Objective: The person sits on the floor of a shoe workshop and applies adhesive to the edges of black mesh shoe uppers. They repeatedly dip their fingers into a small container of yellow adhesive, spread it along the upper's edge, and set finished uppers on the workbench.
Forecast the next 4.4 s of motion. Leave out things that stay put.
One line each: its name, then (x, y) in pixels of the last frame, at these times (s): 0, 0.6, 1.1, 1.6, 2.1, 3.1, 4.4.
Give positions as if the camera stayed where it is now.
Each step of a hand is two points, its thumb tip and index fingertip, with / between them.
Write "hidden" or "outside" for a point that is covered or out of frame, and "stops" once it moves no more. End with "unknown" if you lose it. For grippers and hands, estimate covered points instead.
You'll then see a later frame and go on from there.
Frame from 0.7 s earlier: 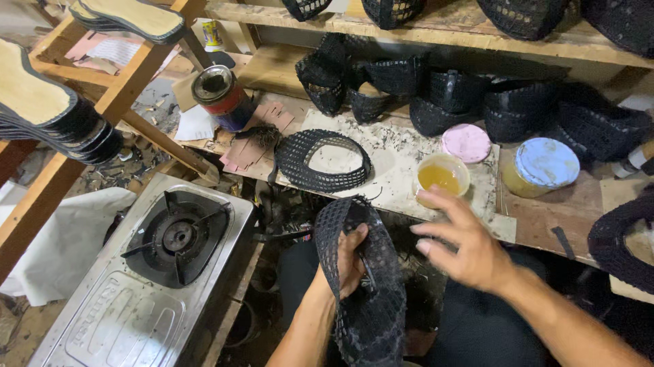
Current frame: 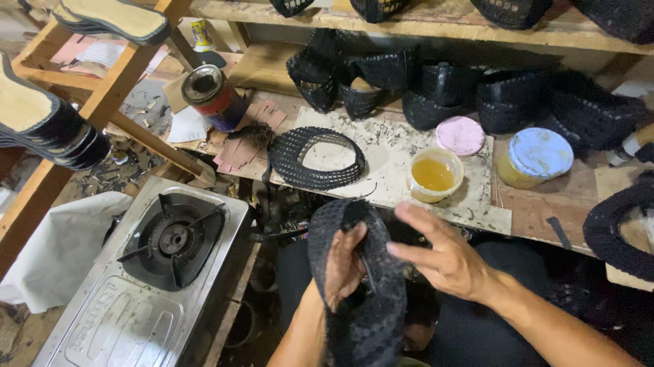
black mesh shoe upper: (368, 283) (358, 283) (359, 279) (356, 287) (350, 281) (351, 289) (348, 299)
left hand: (358, 228)/(370, 227) (367, 249)/(372, 260) (366, 250)/(378, 248) (368, 254)/(381, 254) (354, 240)/(366, 242) (364, 263)/(367, 279) (375, 277)/(386, 270)
right hand: (415, 258)/(391, 247) (419, 216)/(425, 187) (411, 273)/(390, 250) (416, 268)/(394, 259) (414, 270)/(396, 267) (433, 245)/(425, 239) (428, 215)/(434, 190)

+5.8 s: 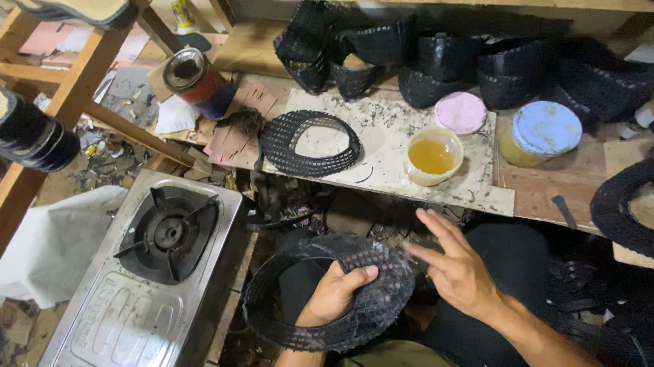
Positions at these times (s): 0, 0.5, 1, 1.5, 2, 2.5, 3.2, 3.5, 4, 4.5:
black mesh shoe upper: (342, 294) (387, 290) outside outside outside hidden hidden hidden hidden hidden
black mesh shoe upper: (307, 144) (307, 144) (307, 144) (307, 144) (307, 144) (307, 144) (315, 152) (378, 227) (366, 266) (354, 283)
left hand: (373, 269)/(386, 261) (399, 276)/(408, 264) (370, 302)/(371, 292) (369, 316)/(370, 308) (372, 321)/(371, 311) (376, 301)/(376, 289) (333, 177)/(330, 172) (368, 254)/(367, 251) (358, 248)/(358, 233) (358, 257)/(361, 244)
right hand: (430, 265)/(408, 243) (426, 290)/(446, 230) outside outside outside outside (555, 311)/(579, 296) (511, 286)/(531, 256) (397, 292)/(411, 230) (421, 192)/(430, 163)

